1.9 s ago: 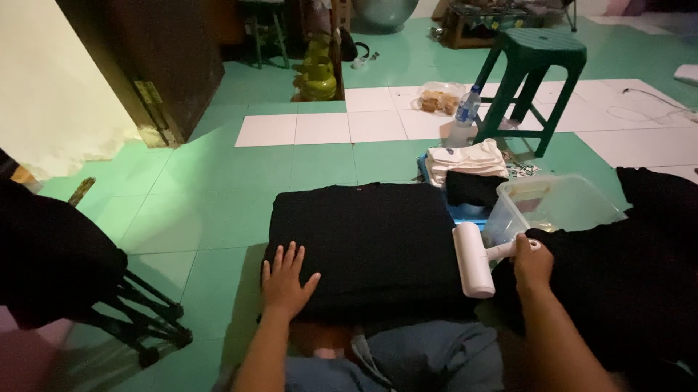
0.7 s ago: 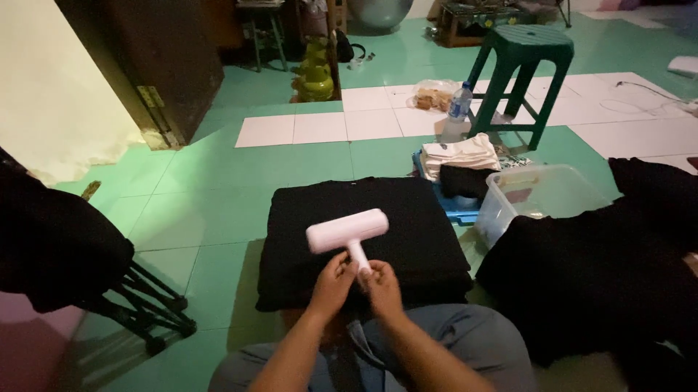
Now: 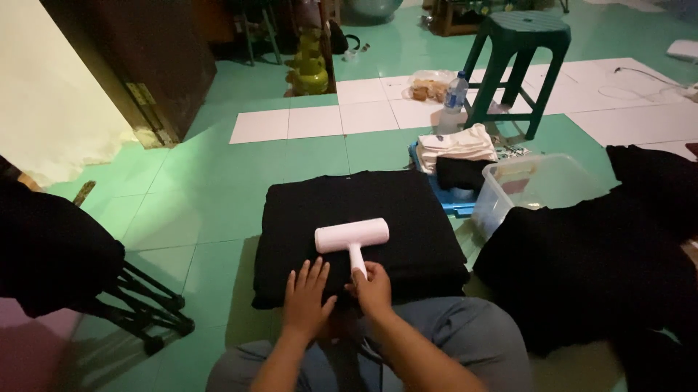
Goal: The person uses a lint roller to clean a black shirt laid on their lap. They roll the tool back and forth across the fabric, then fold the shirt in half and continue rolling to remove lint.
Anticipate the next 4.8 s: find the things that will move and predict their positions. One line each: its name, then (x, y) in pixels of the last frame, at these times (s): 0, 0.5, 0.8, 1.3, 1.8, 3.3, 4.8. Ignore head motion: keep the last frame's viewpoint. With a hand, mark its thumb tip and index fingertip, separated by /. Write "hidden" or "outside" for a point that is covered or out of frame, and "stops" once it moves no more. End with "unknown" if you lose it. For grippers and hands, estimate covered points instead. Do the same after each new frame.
white lint roller: (353, 241) (356, 247) (361, 258) (369, 264) (367, 260) (440, 236) (388, 240)
left hand: (334, 297)/(327, 263) (326, 302)/(325, 266) (326, 301)/(325, 268) (315, 285)/(297, 265) (316, 285)/(306, 258) (287, 284)/(284, 285) (302, 271)/(292, 268)
right hand: (355, 269)/(359, 265) (360, 276)/(359, 292) (366, 291)/(365, 304) (380, 300)/(378, 310) (402, 244)/(401, 265) (480, 226)/(475, 236) (413, 219)/(411, 232)

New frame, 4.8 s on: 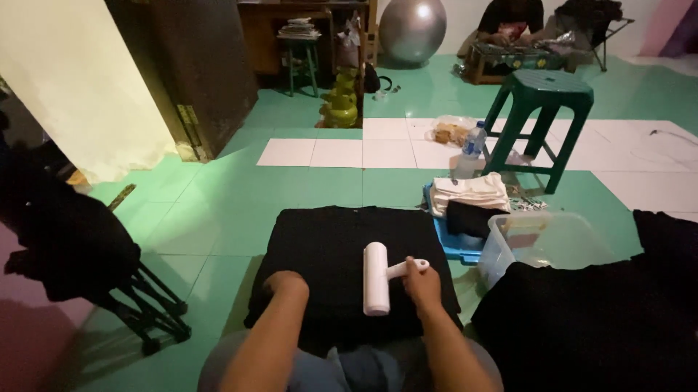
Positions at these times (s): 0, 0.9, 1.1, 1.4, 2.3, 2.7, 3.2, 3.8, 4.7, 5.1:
white lint roller: (383, 277) (427, 268) (402, 255) (320, 254) (214, 356) hidden hidden hidden hidden hidden
left hand: (297, 295)/(288, 291) (293, 295)/(286, 287) (299, 289)/(294, 289) (315, 280)/(334, 275) (219, 363)/(211, 372) unknown
right hand: (409, 259)/(406, 272) (463, 267)/(455, 273) (439, 261)/(436, 260) (347, 274)/(338, 270) (383, 278)/(388, 260) (393, 252)/(397, 238) (392, 218)/(396, 209) (396, 219)/(398, 213) (394, 216)/(396, 211) (393, 207)/(395, 204)

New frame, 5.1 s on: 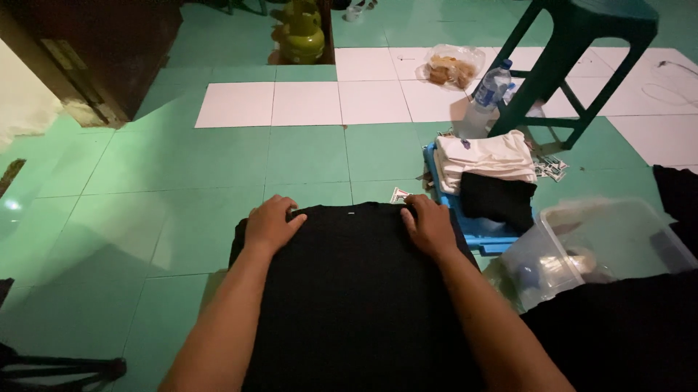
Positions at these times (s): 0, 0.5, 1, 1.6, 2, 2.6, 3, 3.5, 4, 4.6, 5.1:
black shirt: (356, 298) (355, 297) (356, 299) (355, 299) (356, 299) (356, 300) (360, 305) (360, 349) (359, 357) stops
left hand: (304, 215)/(297, 213) (304, 210)/(302, 207) (308, 229)/(302, 211) (298, 223)/(298, 215) (297, 229)/(291, 220) (264, 229)/(260, 225) (250, 232)/(251, 226) (221, 326)/(228, 318) outside outside (260, 309)/(257, 296)
right hand: (402, 211)/(404, 205) (399, 212)/(397, 206) (401, 221)/(401, 208) (397, 224)/(391, 206) (396, 219)/(393, 208) (425, 223)/(426, 213) (445, 220)/(443, 210) (478, 307)/(468, 287) (499, 384)/(479, 352) outside/(528, 386) (468, 292)/(471, 285)

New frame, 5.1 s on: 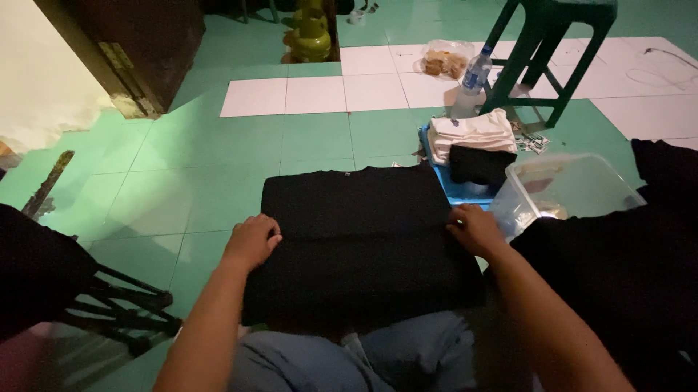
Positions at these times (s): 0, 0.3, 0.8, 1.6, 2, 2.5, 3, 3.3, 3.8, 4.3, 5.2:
white lint roller: (231, 329) (231, 329) (231, 329) (219, 341) (197, 306) (286, 261) (315, 261) (358, 251) (477, 240) (403, 243) (361, 248)
left hand: (280, 237)/(278, 229) (269, 223)/(264, 227) (266, 227)/(257, 229) (209, 344)/(212, 342) (206, 319)/(190, 303) (292, 240)/(266, 242) (293, 241)/(291, 228) (295, 246)/(284, 226) stops
right hand: (448, 227)/(450, 222) (450, 216)/(455, 215) (449, 213)/(457, 212) (396, 244)/(397, 216) (391, 247)/(395, 219) (323, 256)/(320, 244) (344, 237)/(342, 250) (381, 225)/(381, 228) (508, 216)/(507, 231) (425, 217)/(429, 221) (386, 223)/(385, 224)

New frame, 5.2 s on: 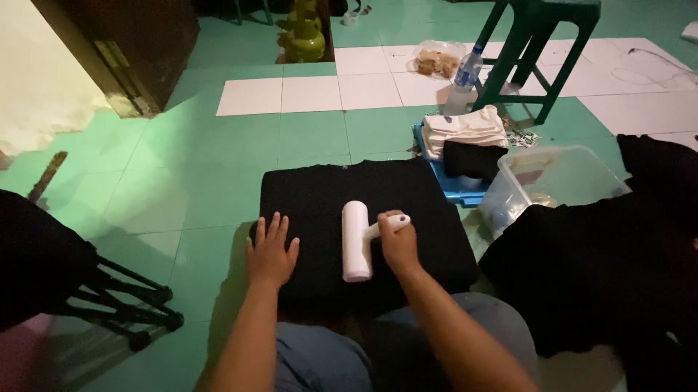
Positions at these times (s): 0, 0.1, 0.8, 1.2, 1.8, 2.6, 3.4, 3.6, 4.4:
white lint roller: (362, 240) (377, 239) (453, 215) (409, 242) (454, 211) (481, 221) (475, 228) (469, 216) (496, 233)
right hand: (385, 217)/(384, 218) (395, 217)/(396, 217) (473, 201)/(477, 202) (424, 217)/(426, 216) (467, 197)/(470, 199) (497, 195)/(498, 201) (494, 207)/(496, 211) (496, 197)/(498, 202) (502, 205)/(506, 212)

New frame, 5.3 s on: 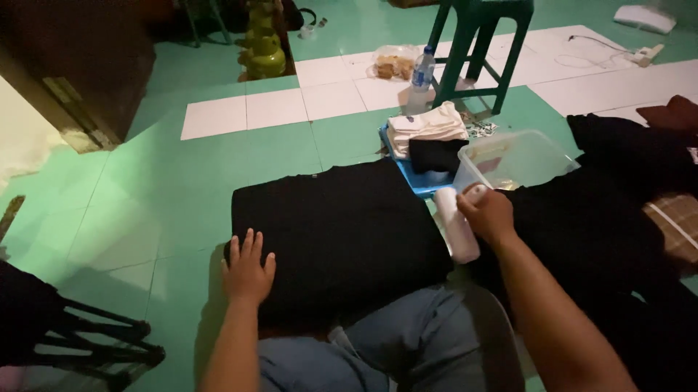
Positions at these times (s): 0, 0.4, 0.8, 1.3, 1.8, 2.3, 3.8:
white lint roller: (459, 223) (377, 198) (319, 247) (339, 246) (276, 249) (217, 242) (314, 249)
left hand: (271, 256)/(259, 237) (321, 267)/(320, 256) (329, 264)/(323, 262) (319, 240)/(322, 241) (257, 242)/(256, 251) (182, 244)/(185, 255) (292, 244)/(292, 248)
right hand: (457, 195)/(464, 198) (399, 231)/(389, 225) (341, 301)/(336, 283) (379, 231)/(387, 209) stops

